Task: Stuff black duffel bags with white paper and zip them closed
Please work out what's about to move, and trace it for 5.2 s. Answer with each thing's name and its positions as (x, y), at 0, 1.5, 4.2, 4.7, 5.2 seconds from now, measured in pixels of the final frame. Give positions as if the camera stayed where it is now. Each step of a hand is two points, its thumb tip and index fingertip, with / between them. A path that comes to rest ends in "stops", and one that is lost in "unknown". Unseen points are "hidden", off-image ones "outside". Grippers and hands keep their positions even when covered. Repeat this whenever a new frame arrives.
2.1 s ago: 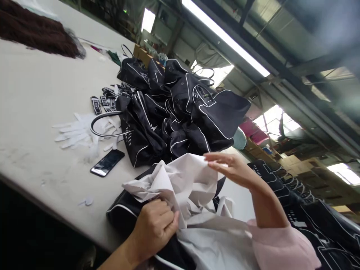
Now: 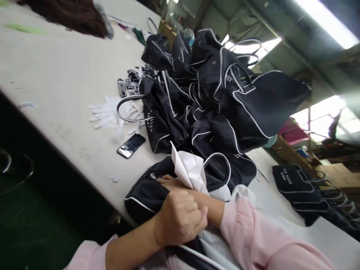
black duffel bag with white piping: (163, 206) (178, 221) outside outside outside
crumpled white paper sheet: (200, 187) (236, 227) hidden (244, 220) (225, 208)
left hand: (206, 212)/(194, 228) (180, 168)/(181, 167) unknown
right hand: (165, 196)/(172, 188) (196, 224)/(191, 193) outside/(241, 247) (249, 258)/(242, 255) (255, 263)/(255, 267)

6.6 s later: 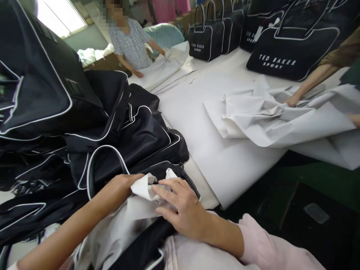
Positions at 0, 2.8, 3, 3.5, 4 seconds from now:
black duffel bag with white piping: (143, 240) (150, 233) (148, 235) (149, 229) (152, 228)
crumpled white paper sheet: (129, 218) hidden (132, 222) (142, 213) (143, 217)
left hand: (142, 187)/(144, 186) (135, 179)/(138, 173) (140, 180)/(144, 171) (152, 176)/(154, 172) (151, 178)/(154, 176)

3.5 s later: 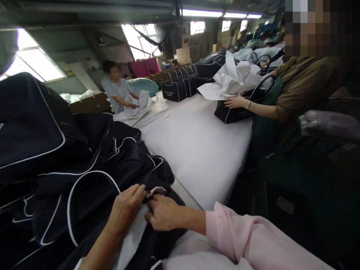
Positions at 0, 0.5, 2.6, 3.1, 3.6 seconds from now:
black duffel bag with white piping: (143, 244) (145, 247) (152, 233) stops
crumpled white paper sheet: (134, 232) (135, 240) (134, 242) (129, 220) (129, 220)
left hand: (143, 190)/(144, 188) (142, 193)/(144, 192) (164, 213)/(165, 217) unknown
right hand: (146, 220)/(146, 202) (146, 203)/(149, 206) (156, 205)/(160, 206) (165, 162)/(161, 167) (150, 172)/(151, 178)

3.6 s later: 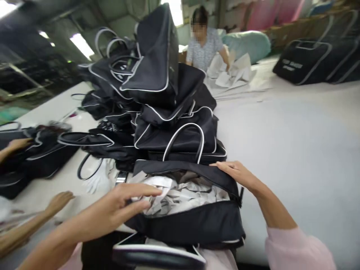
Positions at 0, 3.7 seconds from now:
black duffel bag with white piping: (186, 218) (138, 186)
left hand: (152, 202)/(161, 191) (121, 191)/(130, 180)
right hand: (215, 164)/(209, 167) (129, 193)/(131, 187)

